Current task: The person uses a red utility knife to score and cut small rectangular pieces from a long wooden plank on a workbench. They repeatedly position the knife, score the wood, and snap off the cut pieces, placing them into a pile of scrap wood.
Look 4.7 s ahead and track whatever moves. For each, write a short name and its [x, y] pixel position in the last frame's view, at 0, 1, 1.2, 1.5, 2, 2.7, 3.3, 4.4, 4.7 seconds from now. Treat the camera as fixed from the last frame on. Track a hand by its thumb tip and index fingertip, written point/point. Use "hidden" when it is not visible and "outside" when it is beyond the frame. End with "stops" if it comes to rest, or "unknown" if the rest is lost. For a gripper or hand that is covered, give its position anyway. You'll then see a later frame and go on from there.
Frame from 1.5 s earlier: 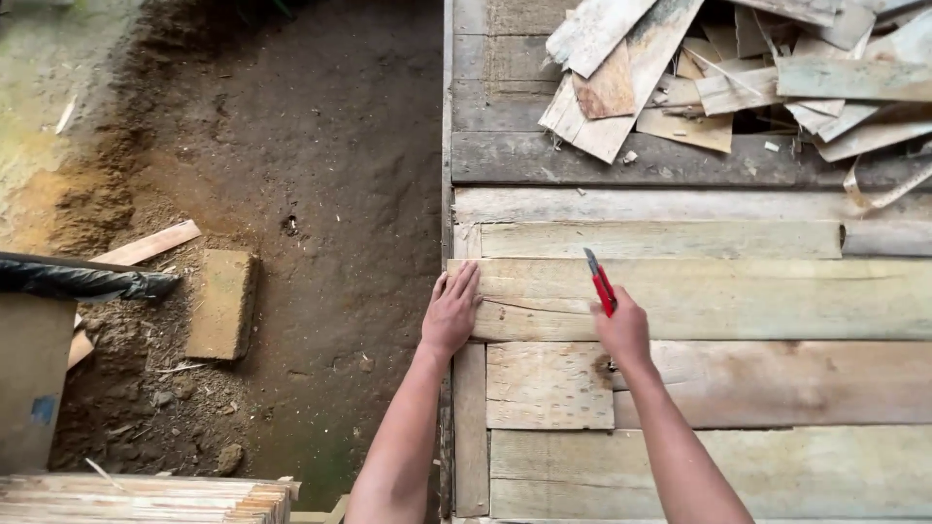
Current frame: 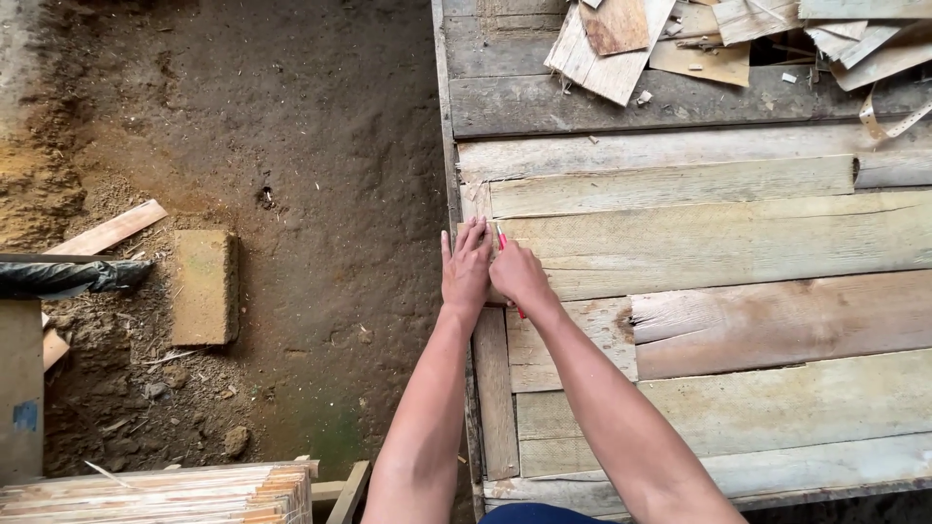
red utility knife: [508, 262] [512, 292] [513, 322] [516, 335] [521, 262] [505, 245] [505, 243] [515, 330] [560, 354]
left hand: [490, 249]/[491, 226] [479, 262]/[491, 218] [478, 263]/[491, 218] [480, 259]/[491, 217] [485, 252]/[488, 217] [500, 251]/[486, 216] [501, 250]/[487, 216] [479, 262]/[490, 214] [485, 241]/[458, 215]
right hand: [501, 256]/[504, 258] [507, 304]/[508, 312] [513, 326]/[513, 333] [515, 344]/[517, 352] [518, 270]/[524, 282] [500, 251]/[508, 258] [501, 249]/[509, 256] [516, 335]/[519, 343] [555, 349]/[551, 357]

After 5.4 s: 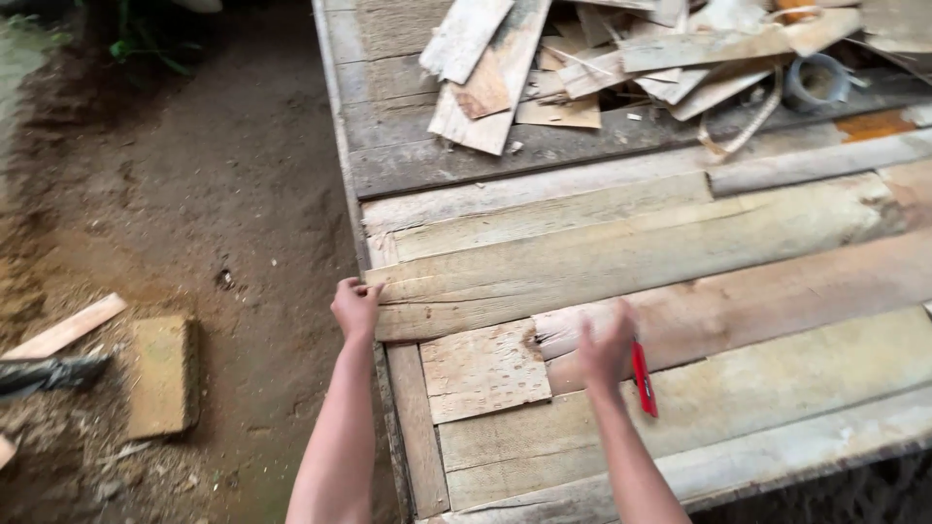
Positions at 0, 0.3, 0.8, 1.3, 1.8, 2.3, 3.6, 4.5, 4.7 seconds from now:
narrow pale wood offcut: hidden hidden [400, 276] [390, 286] [459, 143] stops
small square wood offcut: hidden hidden hidden [398, 327] [401, 329] [402, 327] [405, 327] [428, 191] [473, 213]
left hand: [381, 286]/[359, 280] [392, 287]/[368, 291] [419, 274]/[415, 280] [385, 278]/[376, 279] [397, 305]/[371, 299] [399, 318]/[370, 319] [398, 311]/[380, 309] [394, 260]/[384, 262] [404, 342]/[400, 341]
right hand: [582, 323]/[611, 301] [423, 262]/[424, 229] [420, 272]/[413, 238] [417, 266]/[415, 241] [417, 269]/[416, 243] [413, 291]/[411, 265] stops

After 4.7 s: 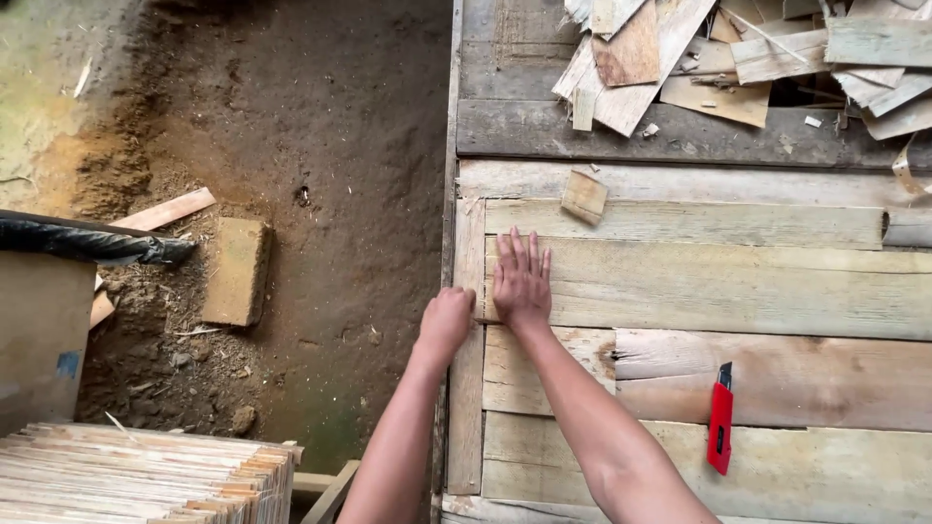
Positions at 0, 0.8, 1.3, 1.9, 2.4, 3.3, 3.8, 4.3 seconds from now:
red utility knife: [721, 421] [721, 421] [721, 421] [721, 421] [725, 418] [731, 414] [832, 420] [887, 250]
small square wood offcut: [584, 196] [584, 196] [584, 196] [584, 196] [582, 191] [727, 12] stops
left hand: [472, 313]/[468, 310] [476, 314]/[477, 316] [488, 329]/[479, 328] [513, 223]/[497, 162] [526, 302]/[525, 245] [600, 427]/[613, 389] [652, 378]/[652, 343] [694, 350]/[684, 289]
right hand: [497, 264]/[498, 237] [498, 276]/[496, 250] [499, 277]/[497, 251] [547, 238]/[578, 218] [593, 184]/[604, 171] [707, 432]/[724, 422] [802, 435]/[803, 419] [855, 269]/[851, 259]

